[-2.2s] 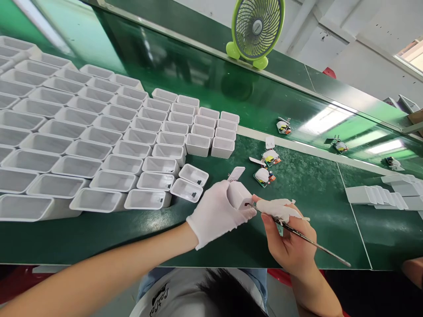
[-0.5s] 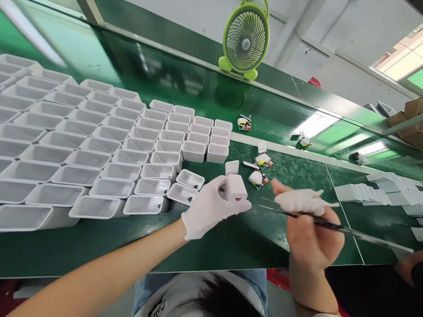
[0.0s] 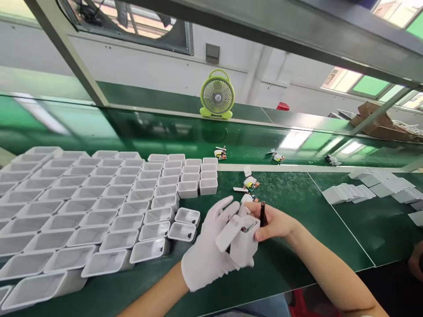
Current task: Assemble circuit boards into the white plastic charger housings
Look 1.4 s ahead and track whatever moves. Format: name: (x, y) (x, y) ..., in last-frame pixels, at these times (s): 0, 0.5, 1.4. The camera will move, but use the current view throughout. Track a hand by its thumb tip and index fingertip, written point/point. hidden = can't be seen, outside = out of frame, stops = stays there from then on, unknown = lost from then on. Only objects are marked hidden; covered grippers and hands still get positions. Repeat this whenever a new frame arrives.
white charger with plug cover: (243, 241) (248, 153) (232, 153)
circuit board with plug cover: (278, 158) (278, 158) (276, 181)
left hand: (243, 239)/(233, 200) (207, 212)/(199, 216) (228, 226)/(230, 222)
right hand: (259, 238)/(245, 223) (253, 153)/(257, 151) (281, 189)/(274, 178)

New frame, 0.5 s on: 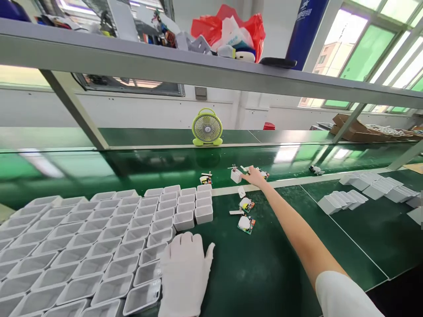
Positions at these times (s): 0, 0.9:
white charger with plug cover: (236, 175) (221, 177)
circuit board with plug cover: (264, 174) (265, 198)
left hand: (203, 240)/(195, 247) (225, 253)/(227, 248)
right hand: (244, 173)/(247, 170) (275, 204)/(267, 194)

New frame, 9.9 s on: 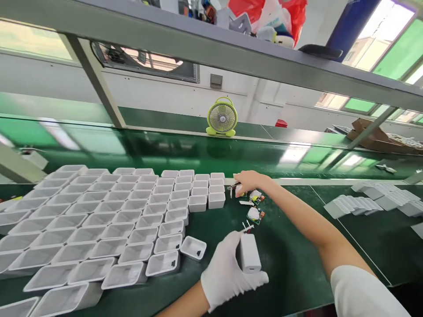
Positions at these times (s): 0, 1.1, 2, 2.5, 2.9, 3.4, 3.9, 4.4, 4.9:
metal tweezers: hidden (280, 258) (293, 226) (274, 199) hidden hidden hidden hidden (313, 254)
white charger housing: (249, 253) (229, 225) (231, 225) (244, 206) (247, 186) (249, 172) stops
white charger housing: (198, 203) (198, 203) (198, 203) (198, 203) (198, 203) (217, 215) (238, 238) (242, 236) (249, 250)
circuit board with plug cover: hidden (239, 190) (239, 190) (239, 190) (239, 190) (237, 187) (240, 194) (245, 191) (274, 250)
left hand: (265, 278)/(250, 250) (244, 242)/(230, 241) (249, 245)/(235, 239) (237, 233)/(226, 203) (210, 213)/(208, 215) (226, 224)/(225, 227) (239, 244)/(230, 219) (246, 247)/(238, 222) (259, 275)/(253, 232)

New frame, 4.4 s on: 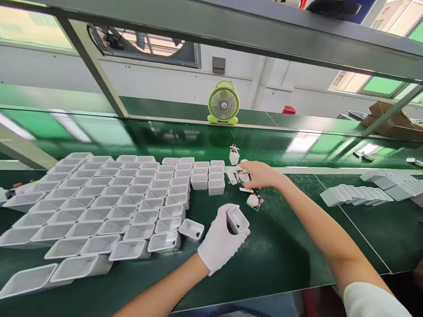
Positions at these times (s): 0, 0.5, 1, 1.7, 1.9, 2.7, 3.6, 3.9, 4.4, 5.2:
metal tweezers: hidden (309, 238) (299, 239) (299, 245) (299, 245) (303, 252) (305, 259) (308, 263) (298, 257) (282, 248)
white charger housing: (237, 220) (242, 231) (240, 231) (240, 235) (240, 235) (240, 234) (238, 232) (237, 233) (237, 233) (244, 230)
circuit board with plug cover: (243, 177) (268, 233) (262, 233) (258, 236) (258, 236) (259, 239) (262, 246) (264, 248) (260, 245) (253, 239)
left hand: (244, 231)/(237, 208) (255, 256)/(249, 216) (251, 256)/(249, 217) (255, 261)/(252, 222) (254, 261)/(252, 222) (256, 261)/(252, 227) (254, 258)/(256, 229) (256, 262)/(255, 228) (254, 258)/(254, 229) (259, 262)/(258, 229)
right hand: (246, 186)/(242, 176) (276, 249)/(272, 217) (271, 253)/(269, 218) (270, 255)/(267, 225) (271, 253)/(264, 225) (270, 253)/(274, 237) (271, 261)/(273, 242) (269, 261)/(273, 243) unknown

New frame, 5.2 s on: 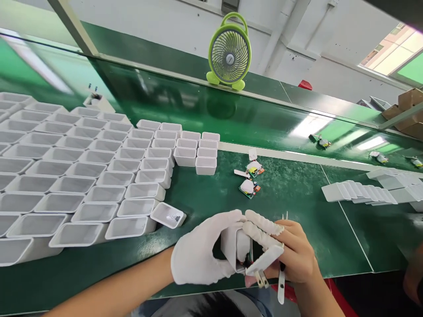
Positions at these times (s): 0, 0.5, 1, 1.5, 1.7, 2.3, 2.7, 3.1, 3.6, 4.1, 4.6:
metal tweezers: (282, 269) (281, 264) (297, 218) (293, 246) (313, 264) (287, 287) (279, 264) (301, 190) (255, 245) (332, 227) (312, 267)
white charger housing: (235, 247) (244, 255) (222, 210) (223, 218) (224, 218) (223, 214) (224, 217) (229, 230) (231, 234) (236, 240) (234, 243)
circuit board with plug cover: (244, 247) hidden hidden hidden hidden hidden hidden hidden (233, 232) (236, 238) (235, 240)
left hand: (246, 262)/(251, 225) (240, 245)/(248, 246) (235, 224)/(227, 217) (238, 228)/(234, 220) (239, 231)/(232, 224) (238, 229)/(225, 222) (239, 230)/(224, 223) (242, 245)/(233, 214) unknown
right hand: (251, 268)/(246, 226) (240, 290)/(244, 221) (318, 202)/(289, 210) (263, 234)/(263, 222) (264, 244)/(264, 244) (244, 243)/(232, 239) (238, 236)/(225, 240) (272, 202)/(263, 200) (238, 236)/(249, 239) (331, 227)/(299, 229) (280, 255)/(284, 259)

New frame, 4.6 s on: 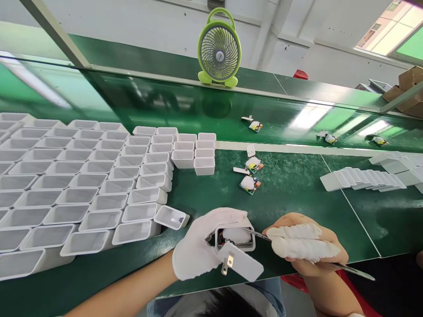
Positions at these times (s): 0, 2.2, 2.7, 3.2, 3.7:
metal tweezers: (311, 255) (334, 255) (325, 255) (324, 243) (322, 231)
white charger housing: (235, 239) (235, 242) (243, 253) (244, 256) hidden
circuit board with plug cover: (236, 236) (236, 250) (244, 251) (244, 255) hidden
left hand: (237, 248)/(245, 219) (235, 260)/(241, 228) (237, 260)/(253, 240) (240, 261)/(256, 242) unknown
right hand: (280, 247)/(282, 250) (335, 266)/(301, 265) (288, 256)/(287, 264) unknown

